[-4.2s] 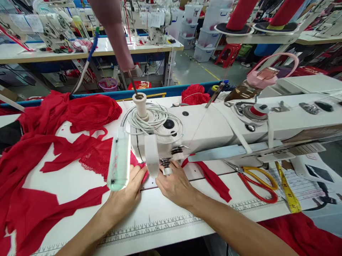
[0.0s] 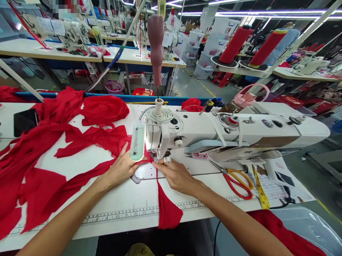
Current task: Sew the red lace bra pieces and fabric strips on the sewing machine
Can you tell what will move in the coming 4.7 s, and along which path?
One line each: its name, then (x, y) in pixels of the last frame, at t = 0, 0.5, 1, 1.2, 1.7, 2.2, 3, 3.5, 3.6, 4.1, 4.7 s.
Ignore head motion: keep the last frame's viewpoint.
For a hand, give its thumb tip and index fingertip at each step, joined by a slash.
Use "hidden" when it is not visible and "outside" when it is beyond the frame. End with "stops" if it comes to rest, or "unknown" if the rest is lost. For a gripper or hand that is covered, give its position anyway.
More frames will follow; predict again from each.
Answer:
red lace bra piece with fabric strip: (163, 199) (160, 194) (160, 195) (161, 195) (160, 194) (160, 194) (158, 191) (155, 190) (155, 191) (154, 189) (153, 188)
right hand: (167, 170)/(153, 164) (162, 177)/(150, 172) (160, 176)/(150, 174) (159, 177)/(151, 175) (162, 176)/(152, 172) (163, 177)/(150, 167) (161, 178)/(151, 174) (164, 177)/(151, 174) (165, 177)/(152, 175) (164, 177)/(152, 172) (169, 181)/(154, 176)

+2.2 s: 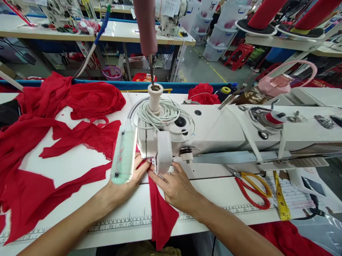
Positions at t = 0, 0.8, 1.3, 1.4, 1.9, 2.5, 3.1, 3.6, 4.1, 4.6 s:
red lace bra piece with fabric strip: (158, 203) (157, 201) (153, 199) (153, 200) (152, 197) (151, 196) (140, 202) (146, 192) (137, 196) (131, 168)
scissors with red and yellow handles: (247, 185) (247, 185) (247, 185) (247, 185) (247, 185) (247, 185) (247, 185) (247, 186) (227, 221) outside
left hand: (138, 169)/(149, 161) (137, 174)/(148, 168) (135, 171)/(148, 166) (133, 172)/(147, 167) (136, 170)/(147, 166) (132, 171)/(147, 167) (142, 168)/(149, 165) (132, 172)/(146, 163) (128, 182)/(137, 181) (129, 188)/(136, 188)
right hand: (163, 182)/(148, 171) (161, 184)/(148, 180) (164, 183)/(149, 179) (165, 183)/(150, 181) (164, 183)/(150, 177) (170, 188)/(152, 183) (161, 186)/(144, 177) (266, 200)/(247, 184) (233, 219)/(230, 217) (37, 198)/(40, 198)

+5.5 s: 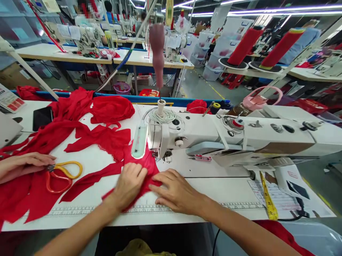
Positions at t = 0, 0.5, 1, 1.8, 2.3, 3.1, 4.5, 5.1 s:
red lace bra piece with fabric strip: (145, 167) (149, 167) (149, 161) (149, 163) (148, 160) (145, 154) (129, 139) (128, 147)
left hand: (143, 172)/(146, 176) (146, 169)/(149, 164) (150, 169)/(156, 168) (145, 167)/(154, 164) (147, 169)/(154, 167) (149, 162)/(154, 163) (142, 161)/(150, 156) (119, 159)/(129, 160)
right hand: (154, 201)/(150, 188) (162, 186)/(152, 180) (167, 183)/(156, 182) (166, 179)/(153, 175) (164, 178)/(152, 176) (167, 176)/(153, 167) (170, 158)/(166, 160) (158, 172)/(150, 169)

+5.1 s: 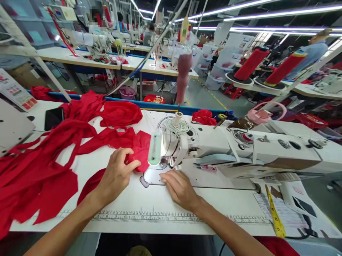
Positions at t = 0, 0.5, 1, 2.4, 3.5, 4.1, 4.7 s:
red lace bra piece with fabric strip: (138, 151) (97, 196) (144, 195) (146, 192) (145, 183) (131, 189) (135, 194)
right hand: (167, 178)/(159, 174) (98, 191)/(107, 189) (160, 184)/(163, 174) (160, 188)/(157, 180) (161, 189)/(158, 181) (151, 170)/(148, 170) (155, 168)/(150, 167)

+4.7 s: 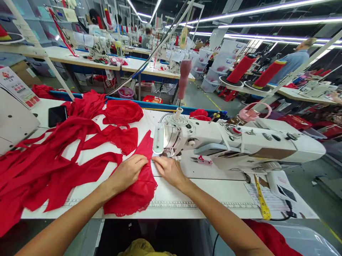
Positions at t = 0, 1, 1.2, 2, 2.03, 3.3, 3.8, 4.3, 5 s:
red lace bra piece with fabric strip: (139, 185) (140, 186) (140, 187) (139, 188) (140, 188) (143, 185) (145, 183) (149, 186) (148, 184)
left hand: (139, 165)/(149, 165) (144, 167)/(148, 167) (144, 167)/(148, 164) (144, 169)/(148, 164) (144, 169)/(148, 164) (158, 173)/(160, 155) (160, 167)/(159, 154) (157, 167)/(160, 163) (155, 167)/(159, 163)
right hand: (156, 162)/(152, 161) (159, 165)/(157, 171) (152, 161)/(152, 163) (172, 168)/(172, 175) (173, 170)/(172, 176) (170, 179)/(176, 187) (161, 179)/(162, 172) (162, 173)/(161, 163) (163, 173)/(162, 166)

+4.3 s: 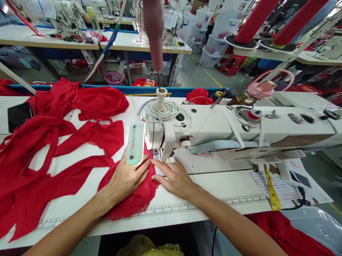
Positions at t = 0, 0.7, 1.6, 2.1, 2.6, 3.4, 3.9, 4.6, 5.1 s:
red lace bra piece with fabric strip: (137, 195) (136, 191) (135, 180) (125, 195) (99, 237) (93, 225) hidden (190, 180) (179, 170)
left hand: (146, 169)/(151, 162) (145, 168)/(150, 161) (142, 158)/(147, 155) (118, 176)/(125, 165) outside (79, 177)/(86, 175) unknown
right hand: (152, 176)/(151, 163) (154, 174)/(152, 166) (156, 172)/(153, 163) (143, 168)/(141, 163) unknown

